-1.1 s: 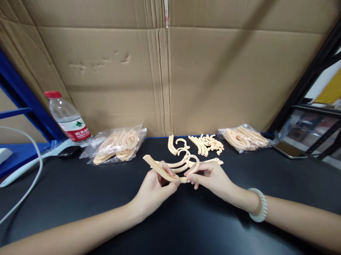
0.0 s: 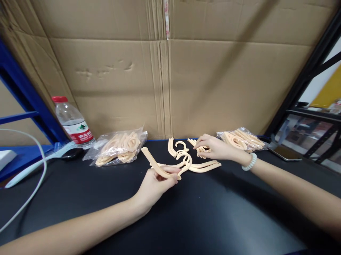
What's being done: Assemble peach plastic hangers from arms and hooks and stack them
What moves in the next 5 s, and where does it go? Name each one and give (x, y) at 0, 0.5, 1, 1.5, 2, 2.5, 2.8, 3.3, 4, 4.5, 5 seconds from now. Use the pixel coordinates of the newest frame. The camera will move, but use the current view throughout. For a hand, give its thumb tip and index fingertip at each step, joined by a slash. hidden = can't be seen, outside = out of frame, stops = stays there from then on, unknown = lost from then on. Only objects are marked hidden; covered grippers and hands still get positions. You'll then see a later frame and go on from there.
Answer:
peach hanger arm: (157, 167) (154, 167) (153, 169) (154, 169) (157, 171) (160, 170) (160, 170) (152, 165) (170, 179) (171, 175) (172, 173)
peach hanger hook: (188, 158) (184, 156) (181, 156) (180, 157) (180, 161) (178, 170) (183, 161) (176, 151) (189, 155) (187, 155) (187, 153)
peach hanger arm: (193, 144) (197, 146) (200, 139) (188, 146) (203, 158) (199, 160) (197, 163) (198, 168) (205, 174) (204, 173) (203, 170)
left hand: (182, 177)/(181, 174) (179, 177)/(179, 171) (181, 176)/(179, 172) (183, 176)/(180, 175) (184, 179)/(179, 177) (185, 183)/(176, 178) (185, 179)/(175, 179) (175, 169)/(170, 173) (166, 178)/(169, 182) (165, 175)/(171, 177) (166, 175)/(176, 176)
right hand: (200, 152)/(196, 150) (194, 144)/(193, 147) (198, 148)/(196, 149) (194, 164)/(194, 161) (189, 169)/(185, 166) (187, 180)/(187, 174) (185, 182)/(185, 176) (202, 169)/(203, 164) (215, 174)/(218, 172) (214, 171)/(212, 164) (209, 168)/(211, 169)

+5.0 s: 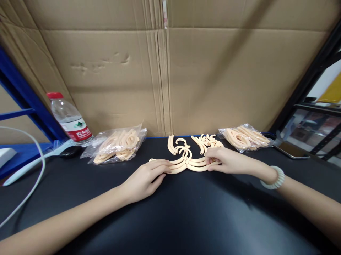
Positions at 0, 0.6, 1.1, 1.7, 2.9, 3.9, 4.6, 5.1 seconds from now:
peach hanger arm: (169, 145) (169, 145) (169, 145) (168, 145) (166, 167) (168, 177) (167, 166) (163, 163)
peach hanger hook: hidden hidden hidden hidden (204, 156) (198, 163) (193, 160) (186, 154)
left hand: (164, 174)/(174, 175) (163, 171)/(174, 170) (159, 164)/(166, 163) (172, 141)/(170, 137) (181, 173)/(173, 170) (185, 181)/(182, 181) (191, 182)/(188, 179) (188, 176)/(183, 176)
right hand: (209, 166)/(211, 168) (207, 162)/(209, 164) (209, 148)/(214, 153) (183, 144)/(185, 142) (192, 167)/(193, 166) (190, 179)/(192, 179) (189, 175)/(186, 174) (201, 151)/(197, 151)

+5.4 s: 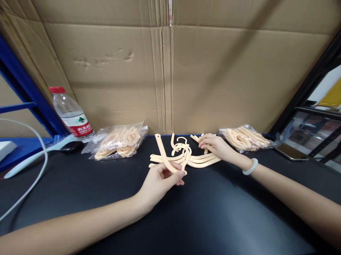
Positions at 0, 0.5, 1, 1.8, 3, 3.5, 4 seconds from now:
peach hanger arm: (165, 159) (163, 159) (162, 159) (167, 165) (158, 158) (164, 169) (167, 173)
peach hanger hook: (186, 151) (186, 150) (185, 150) (179, 164) (174, 147) (188, 148) (186, 150)
peach hanger arm: (199, 142) (198, 138) (200, 139) (203, 161) (200, 162) (205, 171) (203, 169)
left hand: (188, 173)/(183, 172) (187, 171)/(182, 170) (187, 172)/(182, 169) (189, 182)/(181, 178) (181, 169)/(175, 166) (164, 168)/(156, 166) (161, 171)/(160, 173)
right hand: (201, 144)/(199, 149) (214, 133)/(210, 134) (201, 156)/(199, 151) (189, 180)/(188, 178) (197, 167)/(198, 162) (217, 170)/(217, 169) (214, 165)/(216, 165)

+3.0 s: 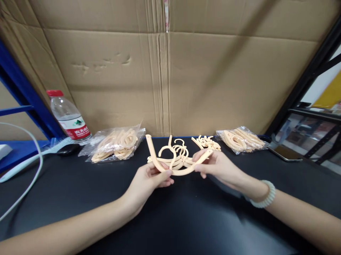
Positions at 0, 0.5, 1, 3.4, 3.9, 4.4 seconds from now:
peach hanger arm: (156, 161) (162, 172) (165, 175) stops
peach hanger hook: (170, 149) (185, 151) (184, 152) stops
peach hanger arm: (196, 164) (202, 173) stops
left hand: (177, 171)/(172, 168) (161, 170)/(154, 168) (159, 174)/(158, 175) (158, 173)/(161, 175) (157, 174)/(161, 175) (167, 150)/(168, 149)
right hand: (193, 169)/(195, 164) (214, 172)/(214, 171) (211, 167)/(213, 167) unknown

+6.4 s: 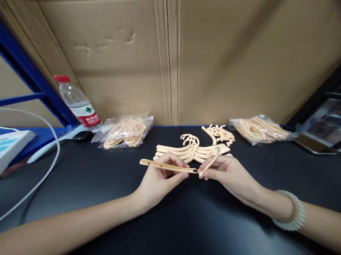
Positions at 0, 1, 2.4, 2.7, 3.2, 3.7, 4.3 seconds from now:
peach hanger arm: (168, 167) (174, 179) (171, 163) (168, 162) (165, 164) (162, 169) (163, 169)
peach hanger hook: (213, 157) (208, 161) (195, 158) (193, 154) (194, 154) (190, 161) (188, 163)
peach hanger arm: (210, 135) (210, 135) (211, 134) (211, 134) (199, 134) (203, 144) (210, 151)
left hand: (190, 175)/(182, 171) (196, 183)/(190, 185) (197, 177)/(195, 185) (197, 175)/(190, 177) (195, 174)/(190, 174) (195, 178)/(192, 176) (194, 179)/(192, 175)
right hand: (200, 175)/(201, 172) (198, 178)/(200, 179) (217, 137)/(210, 141) (214, 137)/(210, 140) (215, 141)/(209, 142) (200, 168)/(197, 160) (197, 174)/(195, 167)

